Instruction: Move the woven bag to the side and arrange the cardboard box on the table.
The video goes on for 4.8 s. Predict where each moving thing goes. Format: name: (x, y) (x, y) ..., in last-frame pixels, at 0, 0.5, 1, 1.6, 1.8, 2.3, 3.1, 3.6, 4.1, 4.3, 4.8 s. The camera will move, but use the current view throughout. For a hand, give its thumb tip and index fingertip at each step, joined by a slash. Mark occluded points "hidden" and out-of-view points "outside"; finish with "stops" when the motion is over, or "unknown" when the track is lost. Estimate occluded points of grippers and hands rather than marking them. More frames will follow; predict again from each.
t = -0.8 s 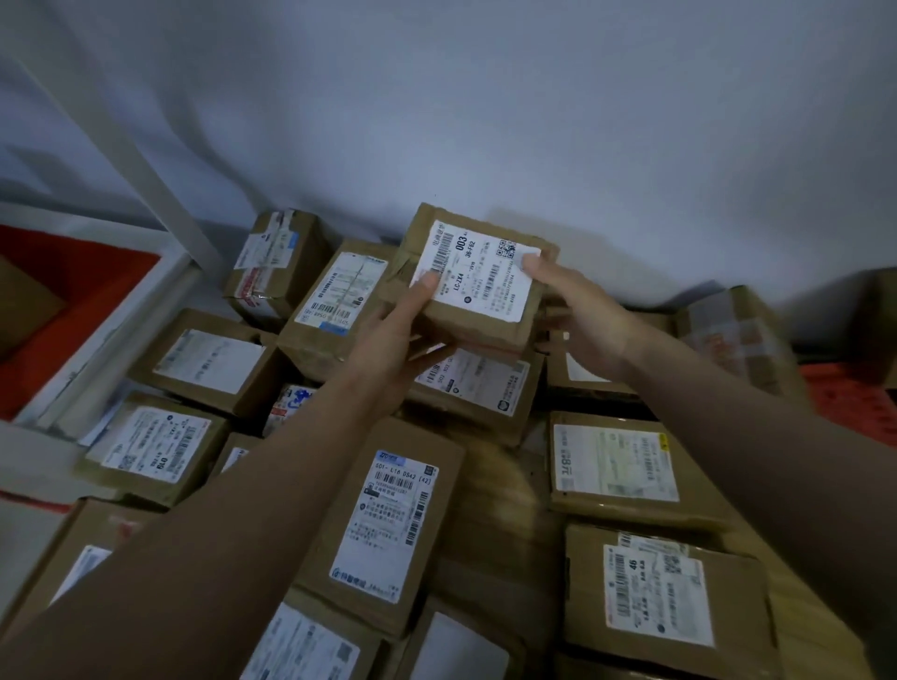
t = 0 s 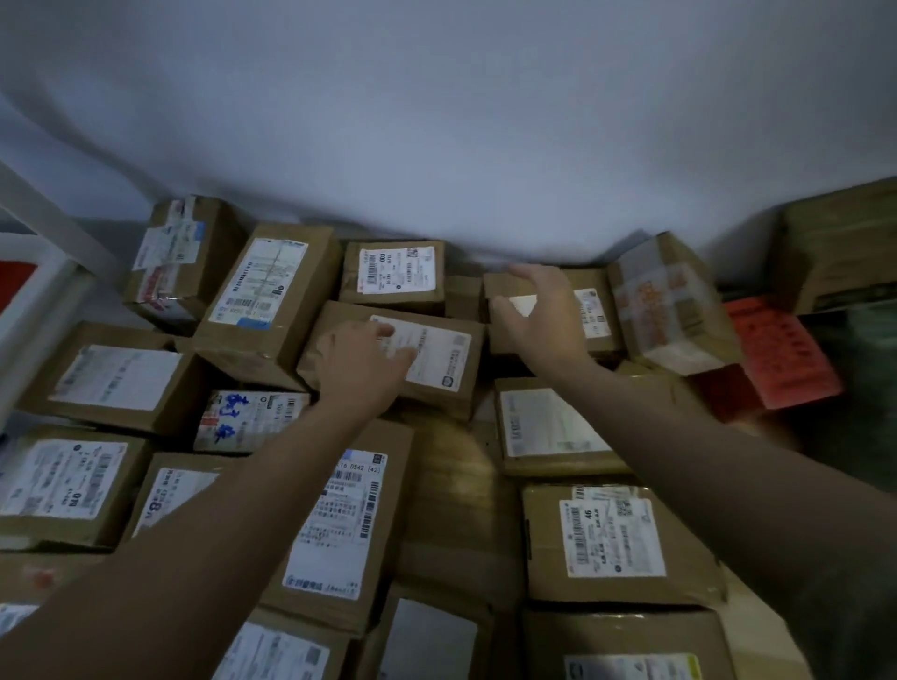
cardboard box wrapped in clear tape: (671, 306) (697, 299) (776, 350) outside (836, 613) (835, 625) stops
red box with white label: (771, 355) (771, 355) (771, 355) (771, 355) (771, 355) (768, 353) (736, 317) (791, 399) (771, 475) stops
cardboard box with black printed stripe: (838, 250) (838, 250) (838, 250) (838, 250) (838, 250) (838, 250) (838, 250) (838, 250) (849, 233) (842, 234) (831, 267)
left hand: (412, 345)/(391, 325) (558, 384)/(543, 357) (678, 335)/(626, 337) (728, 512)/(686, 491) (738, 524)/(708, 509) (695, 451)/(686, 447) (776, 357)/(752, 358) (812, 384)/(711, 364) (734, 335)/(730, 331) (723, 317)/(718, 315) (781, 268)/(740, 282)
right hand: (496, 298)/(509, 265) (611, 358)/(679, 276) (821, 321)/(785, 339) outside outside/(849, 609) (753, 423)/(847, 377) (841, 340)/(748, 376) (867, 409)/(844, 403) (846, 327)/(869, 266) (813, 291)/(829, 208) (883, 231)/outside

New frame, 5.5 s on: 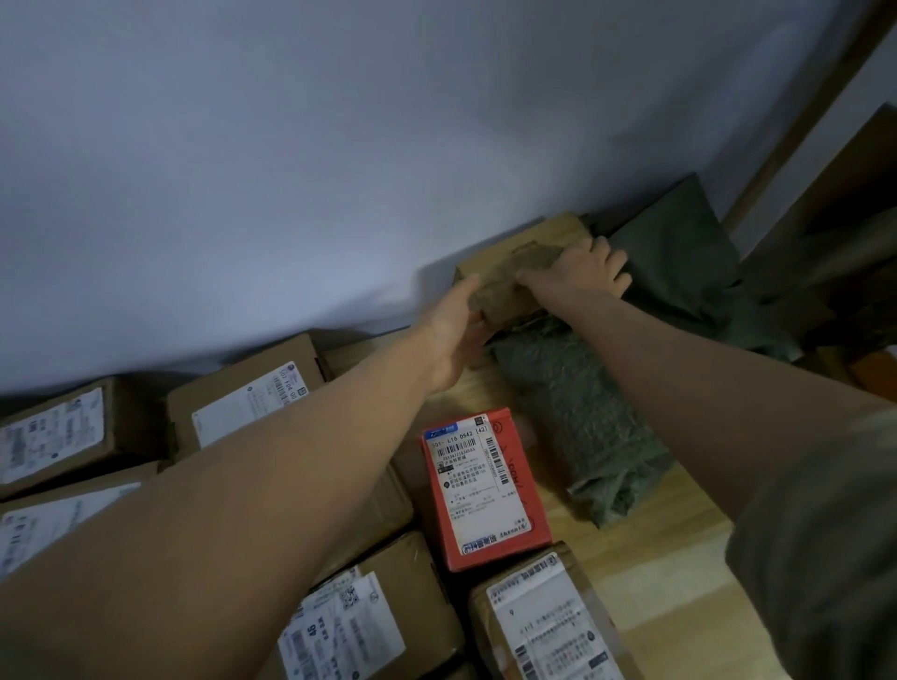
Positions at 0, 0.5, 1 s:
cardboard box with black printed stripe: (527, 269) (501, 293) (441, 275)
left hand: (484, 283)/(503, 307) (439, 275)/(462, 305) (393, 338)/(380, 327)
right hand: (516, 268)/(586, 241) (568, 215)/(583, 243) (509, 275)/(518, 265)

